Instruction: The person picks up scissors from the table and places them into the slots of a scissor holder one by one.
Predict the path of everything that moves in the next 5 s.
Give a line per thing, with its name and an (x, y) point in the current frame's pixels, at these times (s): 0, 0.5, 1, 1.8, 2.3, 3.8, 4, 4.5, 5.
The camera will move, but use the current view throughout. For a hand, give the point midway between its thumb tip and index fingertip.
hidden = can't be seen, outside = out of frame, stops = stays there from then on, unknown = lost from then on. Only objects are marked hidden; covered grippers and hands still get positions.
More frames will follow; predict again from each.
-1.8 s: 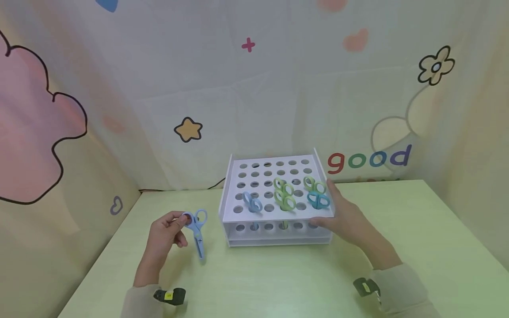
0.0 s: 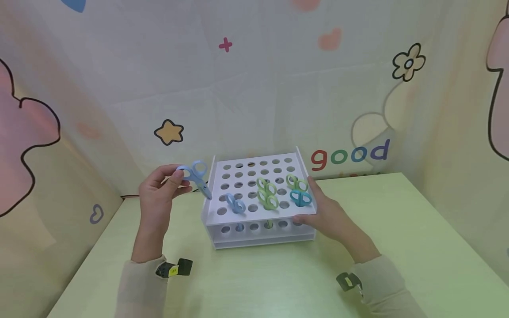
light blue scissors: (198, 178) (214, 179) (219, 178) (225, 181) (228, 185) (235, 193) stops
left hand: (192, 170) (208, 170) (214, 170) (217, 171) (220, 177) (230, 184) (231, 186) (230, 185) (223, 194)

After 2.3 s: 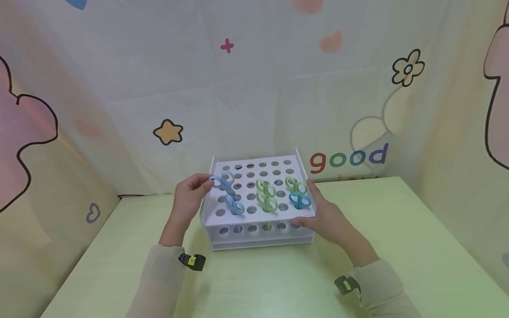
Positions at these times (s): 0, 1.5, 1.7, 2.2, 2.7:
light blue scissors: (227, 186) (234, 194) stops
left hand: (219, 178) (229, 185) (230, 187) (229, 186) (222, 195)

